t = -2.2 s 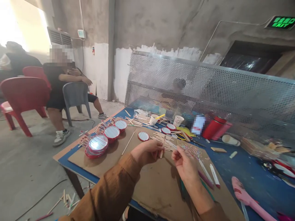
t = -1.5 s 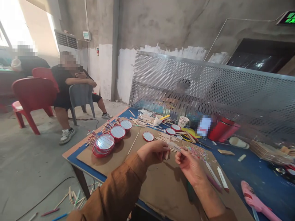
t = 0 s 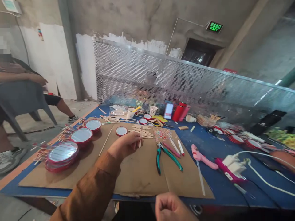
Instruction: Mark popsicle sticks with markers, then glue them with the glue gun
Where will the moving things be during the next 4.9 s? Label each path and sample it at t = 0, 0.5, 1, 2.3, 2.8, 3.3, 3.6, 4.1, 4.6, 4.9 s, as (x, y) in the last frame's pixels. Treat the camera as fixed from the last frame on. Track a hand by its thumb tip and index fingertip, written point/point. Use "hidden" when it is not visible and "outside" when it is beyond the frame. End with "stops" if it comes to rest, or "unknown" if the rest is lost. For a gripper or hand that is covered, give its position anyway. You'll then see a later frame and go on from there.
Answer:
white marker with red end: (181, 147) (181, 148) (172, 135) (179, 144) (174, 145) (165, 146) stops
slim white marker: (175, 146) (175, 146) (175, 146) (175, 146) (173, 144) (156, 137) (148, 126) (150, 139) (148, 139) (147, 138)
left hand: (143, 138)/(137, 145) (142, 137)/(135, 145) (144, 139)/(140, 144) (143, 139)/(135, 145) (145, 139)/(139, 144) (146, 139)/(142, 144) stops
right hand: (155, 216)/outside (179, 143)/(181, 144) (169, 129)/(168, 127) (183, 144)/(176, 141) (173, 144)/(174, 147) (156, 132)/(157, 131) (148, 130)/(149, 124) (145, 135)/(148, 135) stops

